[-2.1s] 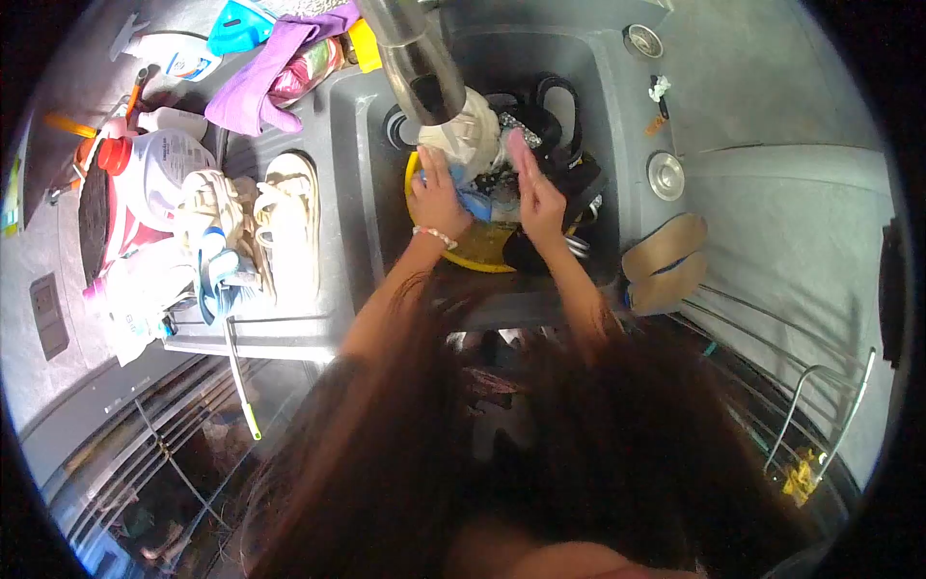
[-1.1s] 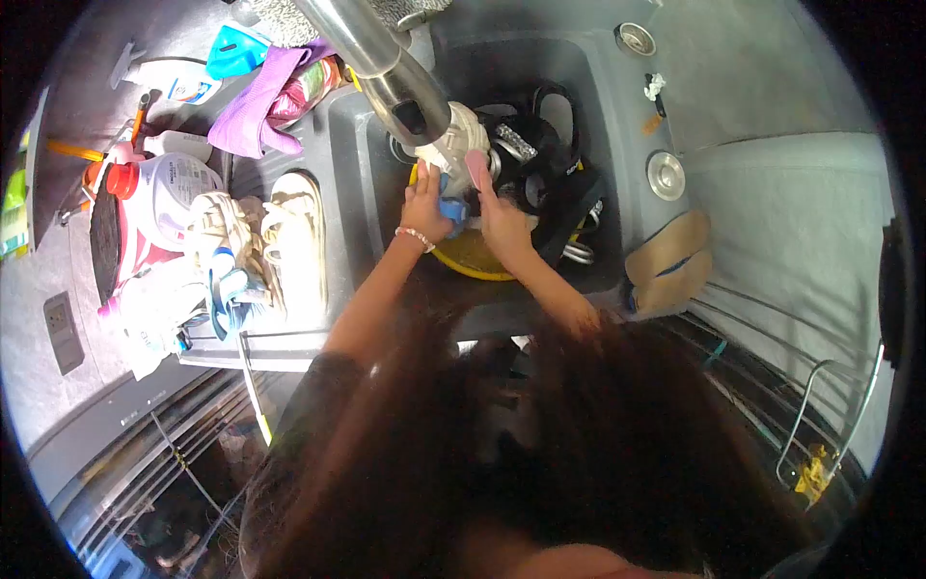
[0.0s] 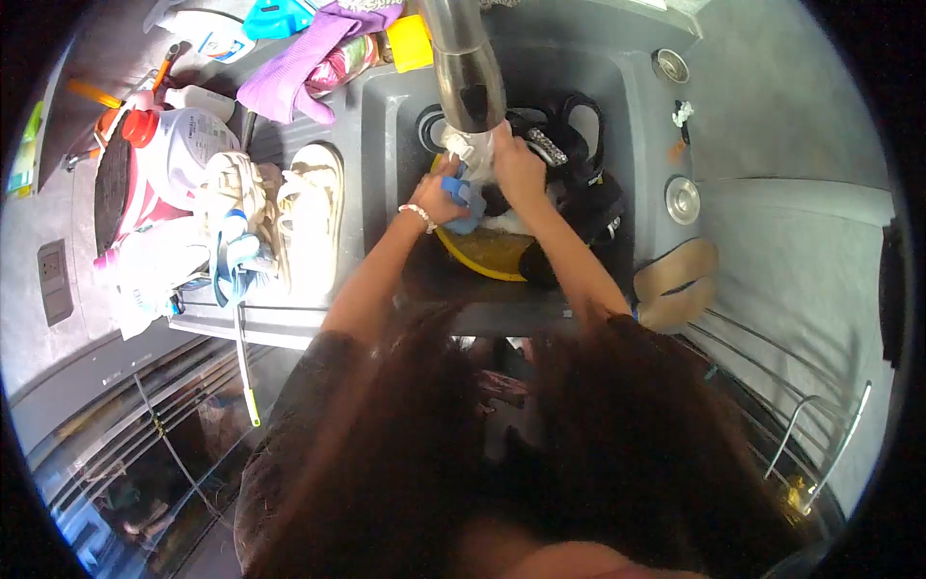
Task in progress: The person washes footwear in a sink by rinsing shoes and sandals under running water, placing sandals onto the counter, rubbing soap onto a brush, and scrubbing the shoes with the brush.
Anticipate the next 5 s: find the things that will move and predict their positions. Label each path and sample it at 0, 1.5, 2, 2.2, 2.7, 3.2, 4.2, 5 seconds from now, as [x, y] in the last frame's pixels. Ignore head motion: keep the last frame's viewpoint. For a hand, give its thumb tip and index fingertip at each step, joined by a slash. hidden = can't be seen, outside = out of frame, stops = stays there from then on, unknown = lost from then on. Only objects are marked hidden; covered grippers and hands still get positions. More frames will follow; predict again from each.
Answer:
blue and white sandal: [467, 174] [506, 163] [497, 167] [479, 170] [452, 161] [473, 175] [423, 179] [423, 179]
pink scrubbing brush: [501, 136] [516, 218] [517, 138] [489, 209] [463, 188] [477, 193] [526, 204] [474, 147]
left hand: [468, 212]/[459, 153] [495, 149]/[488, 147] [481, 156]/[478, 150] [459, 156]/[461, 157] [444, 174]/[429, 184] [482, 202]/[454, 177] [520, 155]/[511, 152] [425, 114]/[426, 112]
right hand: [501, 160]/[496, 130] [525, 241]/[532, 204] [527, 167]/[525, 134] [513, 235]/[497, 208] [499, 205]/[475, 179] [505, 218]/[489, 191] [531, 192]/[517, 190] [490, 135]/[459, 147]

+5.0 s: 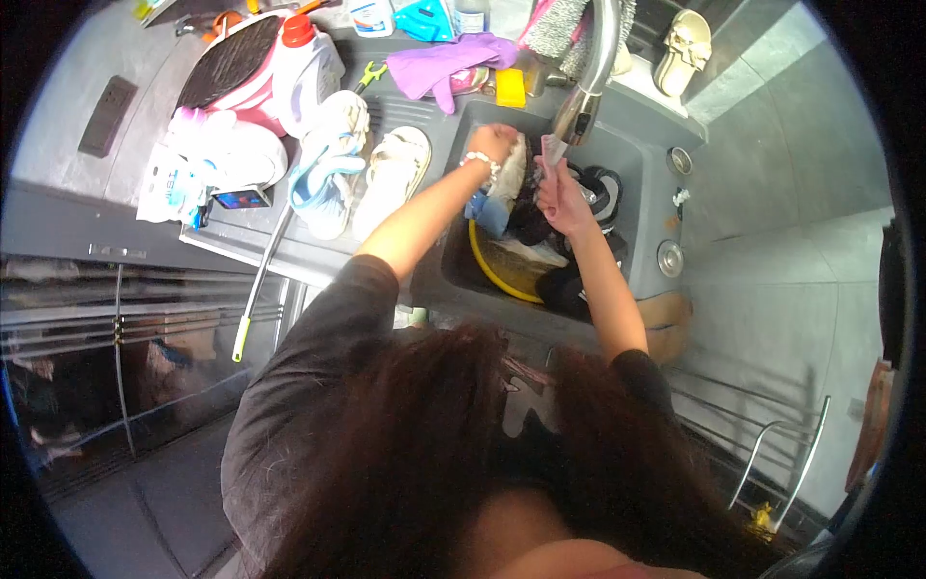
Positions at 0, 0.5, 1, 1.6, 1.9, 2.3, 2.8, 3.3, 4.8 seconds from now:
pink scrubbing brush: [551, 164] [556, 212] [558, 217] [565, 219] [592, 173] [595, 107] [597, 106] [598, 105] [589, 170]
yellow soap bar: [509, 88] [509, 88] [520, 77] [510, 91] [540, 147] [562, 164] [559, 169] [571, 166] [545, 170]
left hand: [518, 135]/[517, 135] [522, 92]/[498, 78] [519, 89]/[504, 77] [505, 94]/[494, 87] [530, 135]/[543, 144] [553, 141]/[580, 149] [561, 148]/[576, 155] [582, 148]/[590, 151] [526, 133]/[563, 153]
right hand: [566, 158]/[539, 161] [568, 202]/[545, 206] [569, 212]/[547, 215] [575, 213]/[554, 215] [582, 175]/[574, 169] [587, 116]/[588, 121] [579, 84]/[587, 85] [587, 106]/[582, 111] [601, 176]/[587, 192]

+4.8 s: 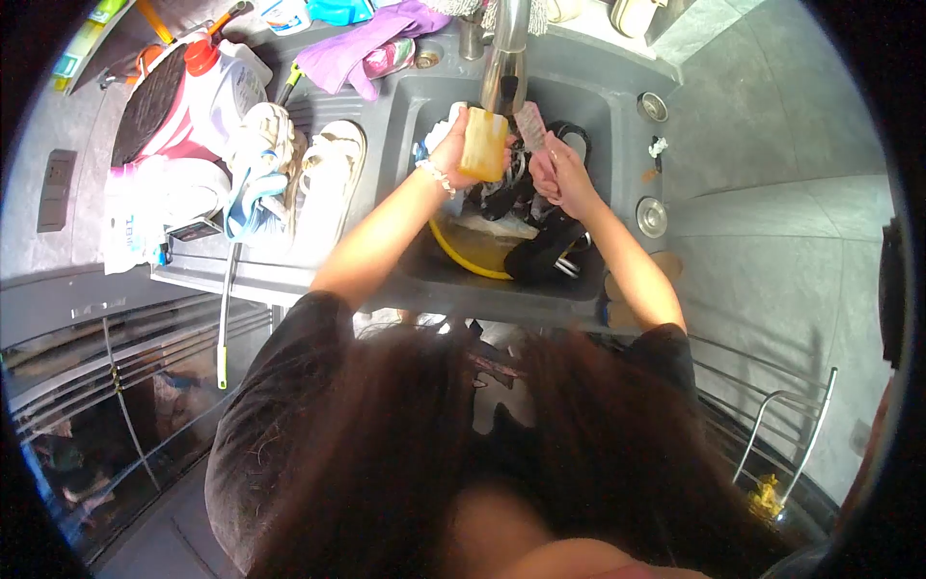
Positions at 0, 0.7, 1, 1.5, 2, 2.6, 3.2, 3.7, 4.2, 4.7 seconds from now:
blue and white sandal: [435, 143] [435, 143] [435, 143] [435, 143] [435, 143] [435, 143] [435, 143] [444, 154] [458, 154] [443, 156]
pink scrubbing brush: [535, 138] [490, 140] [484, 135] [498, 148] [522, 151] [544, 155] [532, 193] [484, 175] [533, 173] [485, 132]
yellow soap bar: [485, 145] [468, 151] [479, 155] [466, 149] [442, 89] [445, 46] [443, 58] stops
left hand: [459, 106]/[506, 120] [452, 109]/[492, 121] [453, 108]/[502, 123] [449, 109]/[480, 123] [466, 96]/[446, 81] [448, 52]/[424, 38] [459, 96]/[431, 69] [444, 207]/[437, 170] [484, 202]/[461, 162] [469, 196]/[450, 173]
right hand: [551, 142]/[536, 163] [508, 131]/[486, 149] [505, 156]/[489, 131] [506, 165]/[497, 136] [528, 43]/[524, 46] [545, 164]/[538, 160] [538, 195]/[526, 197] [497, 191]/[485, 164] [537, 187]/[535, 161] [493, 159]/[479, 139]

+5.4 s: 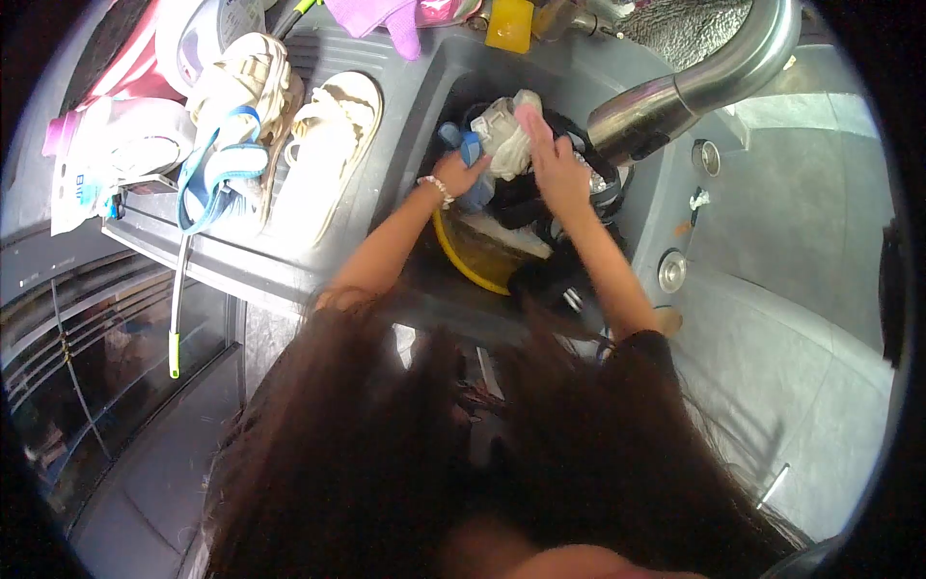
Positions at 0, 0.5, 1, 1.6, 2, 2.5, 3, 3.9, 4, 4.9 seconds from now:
blue and white sandal: [491, 148] [496, 150] [509, 167] [509, 166] [515, 172] [530, 172] [539, 259] [274, 463] [286, 444] [401, 352]
pink scrubbing brush: [532, 126] [543, 138] [565, 136] [517, 162] [513, 187] [527, 161] [530, 219] [405, 265] [409, 272] [406, 308]
left hand: [492, 158]/[484, 157] [498, 195]/[471, 137] [485, 200]/[469, 182] [463, 179]/[469, 176] [475, 164]/[478, 169] [478, 158]/[478, 164] [471, 170]/[476, 179] [332, 325]/[290, 296] [354, 345]/[327, 317] [380, 319]/[368, 270]
right hand: [537, 157]/[517, 134] [551, 159]/[548, 127] [565, 155]/[568, 147] [520, 191]/[516, 164] [525, 208]/[514, 185] [540, 187]/[536, 162] [538, 245]/[538, 210] [404, 285]/[408, 251] [407, 289]/[414, 256] [416, 326]/[419, 294]

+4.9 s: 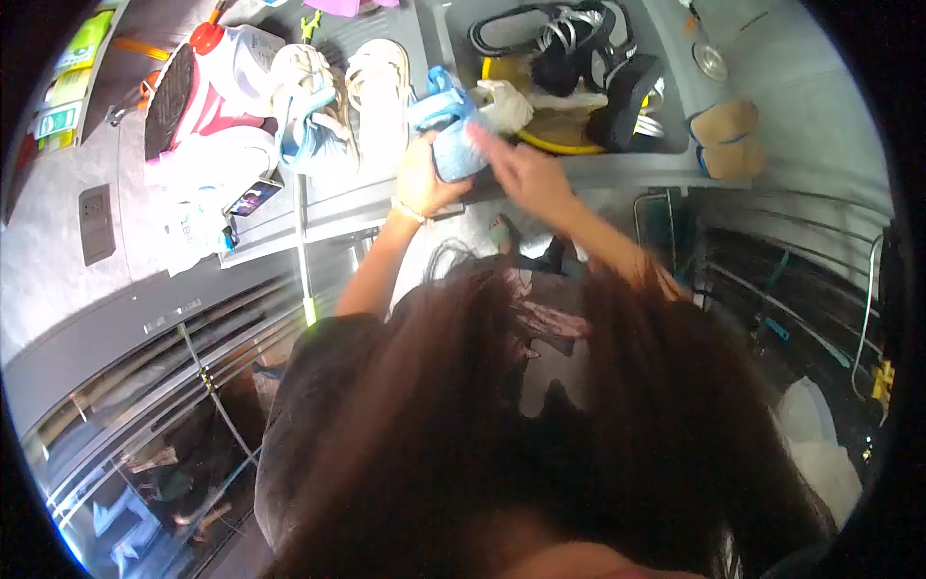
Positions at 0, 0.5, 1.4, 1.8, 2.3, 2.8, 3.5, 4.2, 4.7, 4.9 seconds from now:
blue and white sandal: [469, 123] [478, 126] [481, 128] [480, 127] [462, 133] [448, 146] [449, 135] [495, 113] [552, 96] [558, 102]
pink scrubbing brush: [485, 142] [512, 128] [492, 143] [529, 120] [525, 109] [519, 112] [510, 111] [534, 118] [607, 97] [623, 111]
left hand: [474, 175]/[442, 130] [481, 170]/[454, 126] [481, 172]/[456, 130] [482, 175]/[457, 131] [460, 178]/[426, 141] [434, 193]/[408, 157] [437, 186]/[407, 143] [520, 148]/[492, 99] [605, 135]/[586, 81] [612, 135]/[598, 89]
right hand: [501, 154]/[488, 126] [517, 147]/[508, 119] [505, 166]/[492, 136] [531, 131]/[523, 109] [531, 122]/[524, 90] [527, 134]/[518, 104] [524, 132]/[516, 100] [542, 138]/[534, 108] [614, 108]/[608, 86] [627, 128]/[624, 102]

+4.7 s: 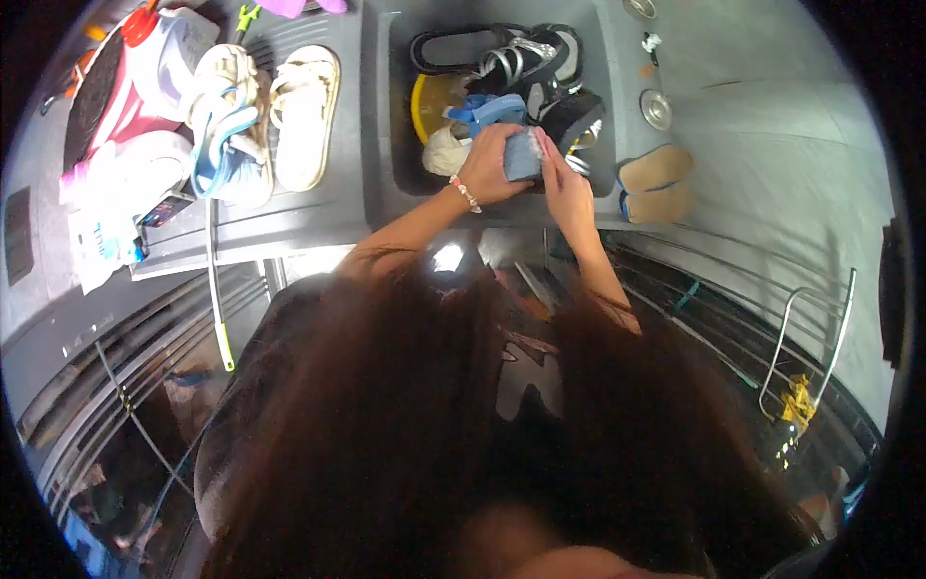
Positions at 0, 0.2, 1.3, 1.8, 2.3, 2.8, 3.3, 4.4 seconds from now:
blue and white sandal: [485, 138] [490, 142] [502, 137] [513, 143] [535, 149] [542, 150] [542, 155] [555, 156]
pink scrubbing brush: [543, 146] [555, 160] [565, 153] [554, 138] [606, 147] [588, 189] [565, 162] [550, 179]
left hand: [532, 182]/[525, 127] [539, 181]/[534, 135] [531, 173]/[499, 128] [492, 151]/[463, 135] [512, 158]/[498, 144] [521, 168]/[504, 150] [524, 195]/[507, 163] [520, 198]/[518, 165]
right hand: [548, 160]/[546, 135] [556, 178]/[559, 151] [561, 172]/[571, 146] [558, 154]/[561, 130] [598, 156]/[607, 139] [585, 180]/[592, 161] [567, 179]/[573, 164] [556, 204]/[557, 180]

